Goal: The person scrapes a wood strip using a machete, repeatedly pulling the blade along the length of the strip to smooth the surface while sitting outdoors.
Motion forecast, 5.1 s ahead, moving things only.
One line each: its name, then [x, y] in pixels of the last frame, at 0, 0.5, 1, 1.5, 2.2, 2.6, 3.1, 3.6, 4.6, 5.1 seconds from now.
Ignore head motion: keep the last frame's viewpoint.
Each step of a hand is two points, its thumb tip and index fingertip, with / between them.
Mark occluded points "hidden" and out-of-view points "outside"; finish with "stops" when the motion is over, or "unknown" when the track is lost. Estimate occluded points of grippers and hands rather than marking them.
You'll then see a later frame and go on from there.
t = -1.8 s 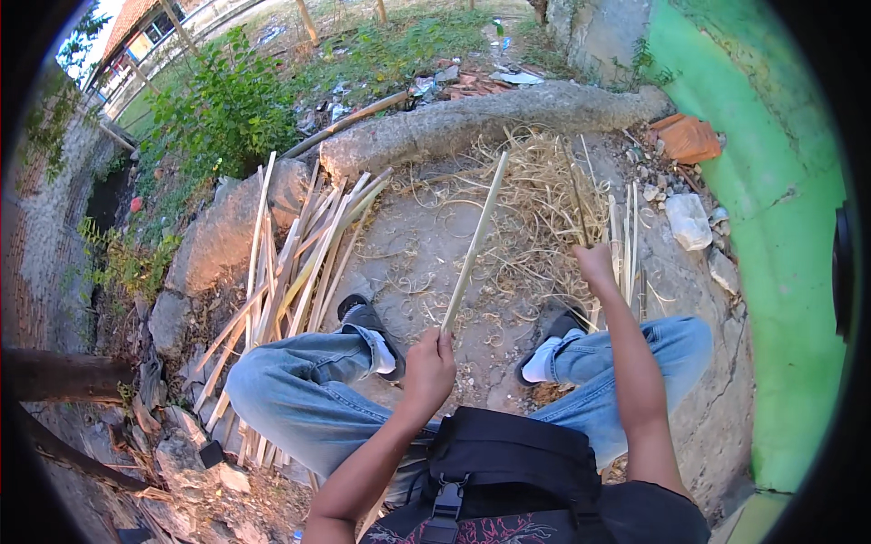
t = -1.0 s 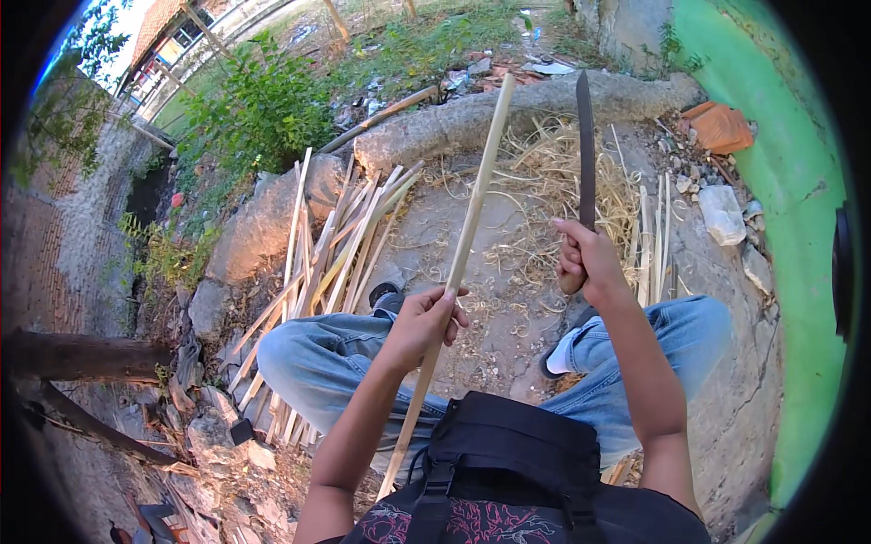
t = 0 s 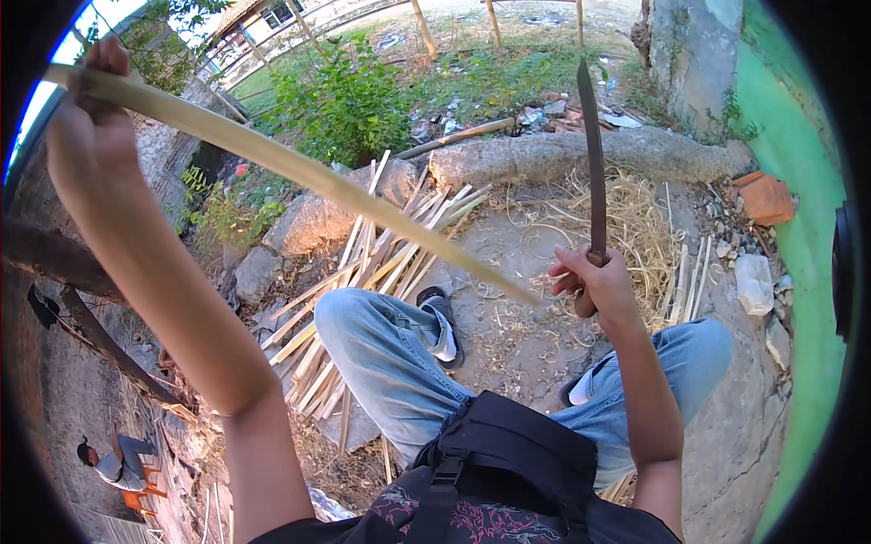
long pale wood strip: [306, 173] [444, 247] [567, 257] [529, 279] [517, 337] [513, 328] [504, 332] [503, 317] [498, 333] [490, 307]
machete with wooden handle: [597, 190] [664, 222] [716, 213] [559, 231] [606, 250] [519, 307] [587, 254] [505, 305] [533, 286] [585, 284]
left hand: [75, 80]/[98, 55] [436, 238]/[451, 226] [495, 310]/[486, 303] [527, 290]/[529, 306] [517, 333]/[517, 352] [515, 330]/[517, 342] [502, 338]/[498, 346] [501, 329]/[498, 339] [498, 336]/[493, 351] [488, 315]/[492, 329]
right hand: [562, 248]/[569, 263] [615, 218]/[613, 221] [665, 200]/[671, 212] [587, 279]/[602, 291] [613, 287]/[621, 296] [564, 329]/[575, 335] [594, 294]/[599, 300] [548, 331]/[552, 332] [571, 314]/[576, 313] [594, 282]/[598, 290]

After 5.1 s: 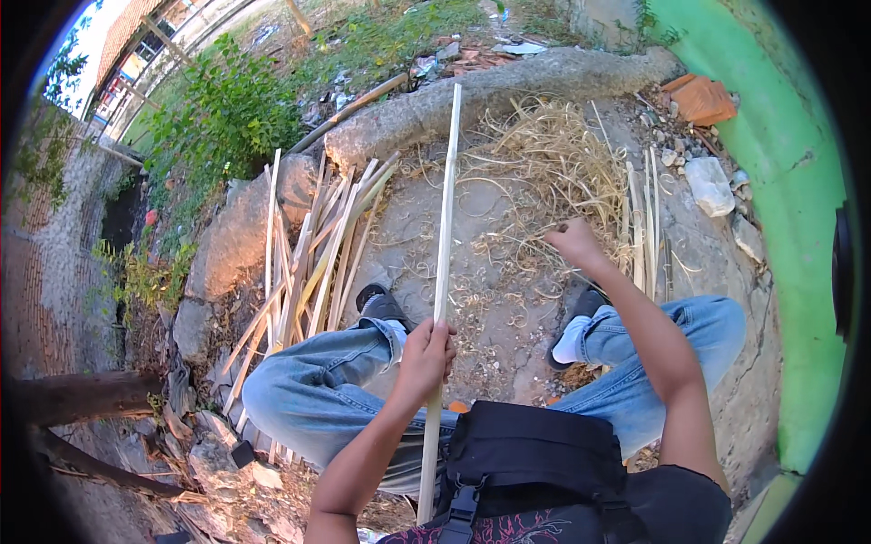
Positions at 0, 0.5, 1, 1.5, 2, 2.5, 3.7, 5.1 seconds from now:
long pale wood strip: [441, 306] [458, 290] [472, 312] [477, 283] [486, 304] [452, 280] [455, 292] [456, 293]
machete with wooden handle: [540, 237] [441, 292] [526, 200] [449, 255] [593, 167] [526, 191] [462, 225] [544, 230]
left hand: [442, 317]/[452, 331] [452, 312]/[467, 326] [464, 347]/[465, 365] [459, 335]/[466, 355] [463, 336]/[478, 353] [449, 282]/[472, 285] [455, 324]/[473, 326] [457, 331]/[466, 339]
right hand: [551, 234]/[557, 239] [489, 311]/[527, 320] [541, 219]/[565, 251] [499, 271]/[538, 294] [595, 170]/[596, 211] [521, 273]/[552, 285] [490, 279]/[507, 279] [533, 250]/[542, 261]

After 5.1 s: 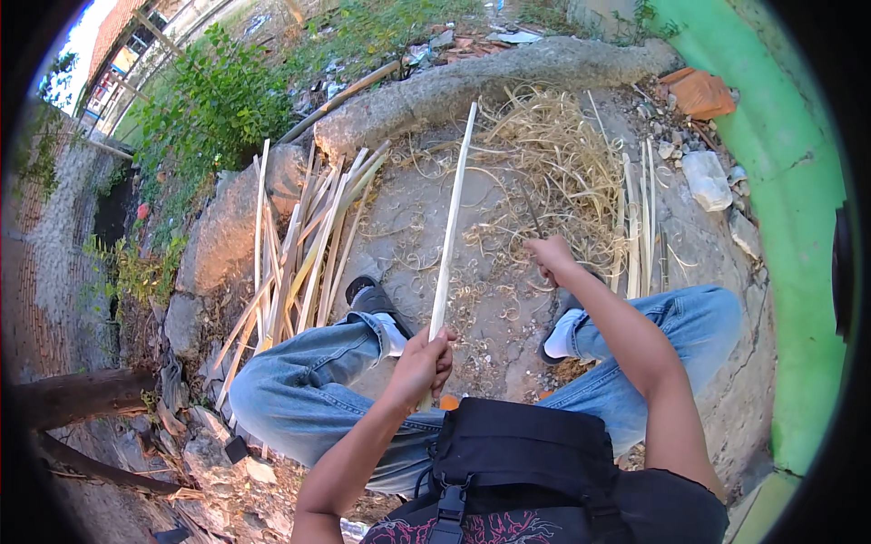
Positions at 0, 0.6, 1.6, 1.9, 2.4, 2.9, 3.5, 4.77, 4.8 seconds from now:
long pale wood strip: [442, 288] [557, 245] [557, 259] [506, 268] [464, 293] [457, 336] [446, 314] [459, 319] [458, 318]
machete with wooden handle: [535, 222] [637, 156] [649, 183] [589, 156] [440, 277] [568, 210] [431, 311] [581, 191] [586, 194]
left hand: [443, 329]/[453, 336] [428, 451]/[438, 439] [414, 374]/[415, 360] [490, 289]/[499, 311] [454, 297]/[465, 323] [452, 319]/[458, 344] [442, 305]/[450, 329] [454, 318]/[463, 339] [455, 316]/[465, 338]
right hand: [524, 243]/[533, 254] [606, 146]/[593, 150] [592, 194]/[583, 222] [526, 236]/[551, 252] [511, 294]/[521, 292] [560, 223]/[569, 232] [495, 325]/[503, 321] [565, 216]/[570, 226] [571, 212]/[574, 223]

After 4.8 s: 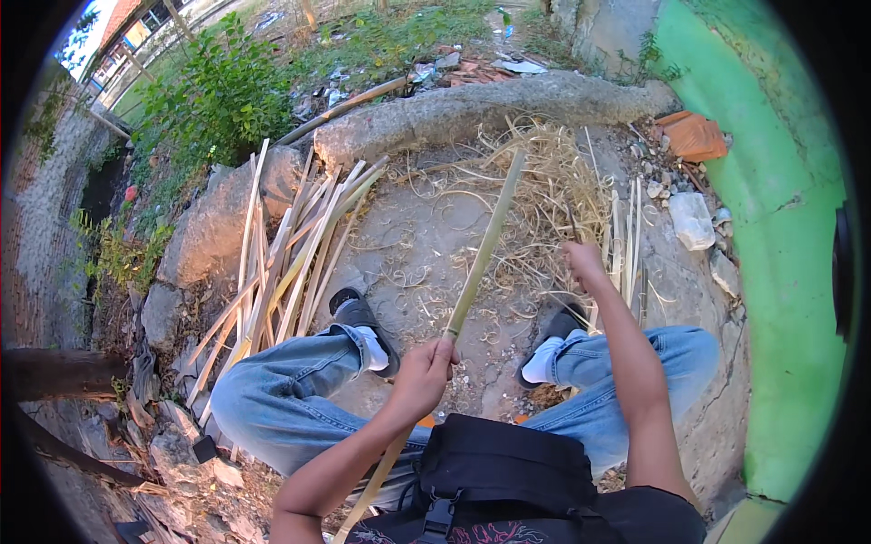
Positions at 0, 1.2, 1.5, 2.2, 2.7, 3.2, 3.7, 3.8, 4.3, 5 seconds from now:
long pale wood strip: [448, 337] [425, 324] [464, 323] [481, 324] [432, 346] [449, 353] [445, 334] [446, 329] [455, 327] [492, 311]
machete with wooden handle: [576, 228] [581, 211] [536, 218] [633, 182] [441, 297] [447, 290] [416, 335] [415, 335] [559, 193] [576, 207]
left hand: [445, 335]/[452, 357] [424, 320]/[437, 337] [463, 313]/[474, 331] [473, 353]/[472, 372] [454, 346]/[443, 348] [467, 376]/[454, 376] [457, 364]/[446, 368] [456, 366]/[446, 370] [462, 363]/[449, 367] [484, 357]/[483, 368]
right hand: [560, 244]/[562, 254] [564, 235]/[568, 250] [508, 239]/[508, 253] [596, 206]/[600, 216] [493, 335]/[507, 334] [498, 329]/[507, 331] [484, 365]/[495, 366] [483, 365]/[493, 365] [562, 243]/[569, 255] [527, 241]/[551, 248]

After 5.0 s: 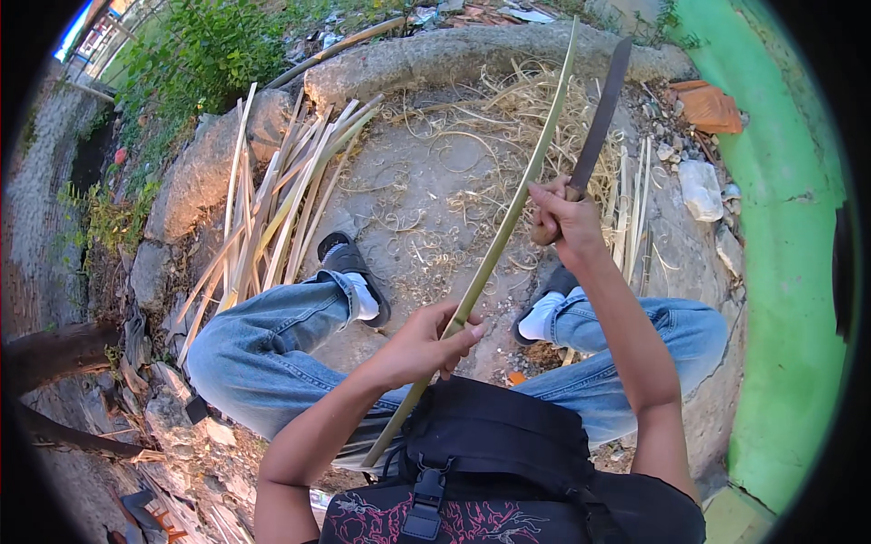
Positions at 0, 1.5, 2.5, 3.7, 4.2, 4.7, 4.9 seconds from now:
long pale wood strip: [490, 261] [434, 216] [480, 244] [473, 245] [454, 225] [474, 252] [474, 226]
machete with wooden handle: [589, 152] [543, 118] [611, 168] [603, 168] [425, 221] [572, 182] [615, 190]
left hand: [479, 313]/[478, 324] [422, 265]/[428, 280] [434, 292]/[432, 325] [450, 323]/[428, 330] [438, 283]/[425, 301] [446, 303]/[431, 321] [441, 293]/[434, 313]
right hand: [532, 185]/[559, 195] [552, 192]/[560, 210] [597, 189]/[597, 198] [591, 192]/[594, 203] [495, 273]/[504, 275] [570, 199]/[574, 207] [601, 198]/[600, 206]

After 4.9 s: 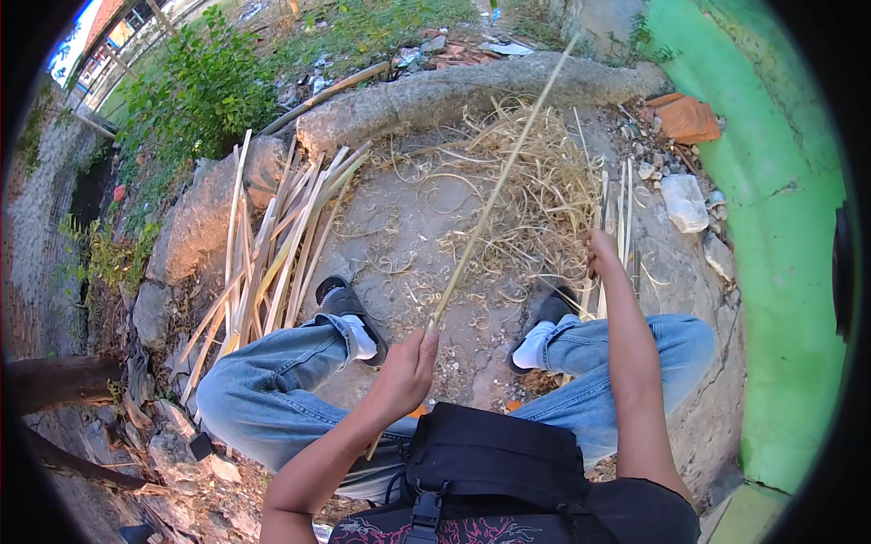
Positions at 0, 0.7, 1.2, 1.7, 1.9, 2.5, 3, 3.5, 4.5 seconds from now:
long pale wood strip: [461, 265] [438, 253] [455, 265] [449, 244] [458, 257] [481, 269] [435, 229] [439, 258] [448, 251]
machete with wooden handle: [599, 218] [414, 295] [600, 207] [435, 264] [430, 299] [609, 220] [463, 216] [451, 245] [438, 255]
left hand: [434, 329]/[429, 348] [416, 317]/[423, 331] [424, 327]/[427, 345] [427, 310]/[435, 331] [432, 317]/[438, 336] [439, 334]/[441, 352] [411, 303]/[426, 323] [418, 312]/[423, 332] [419, 317]/[422, 331]
right hand: [586, 227]/[586, 235] [486, 312]/[495, 310] [582, 226]/[586, 232] [505, 305]/[515, 305] [498, 324]/[504, 321] [599, 226]/[601, 236] [510, 271]/[518, 276] [509, 270]/[516, 267] [503, 279]/[506, 275]

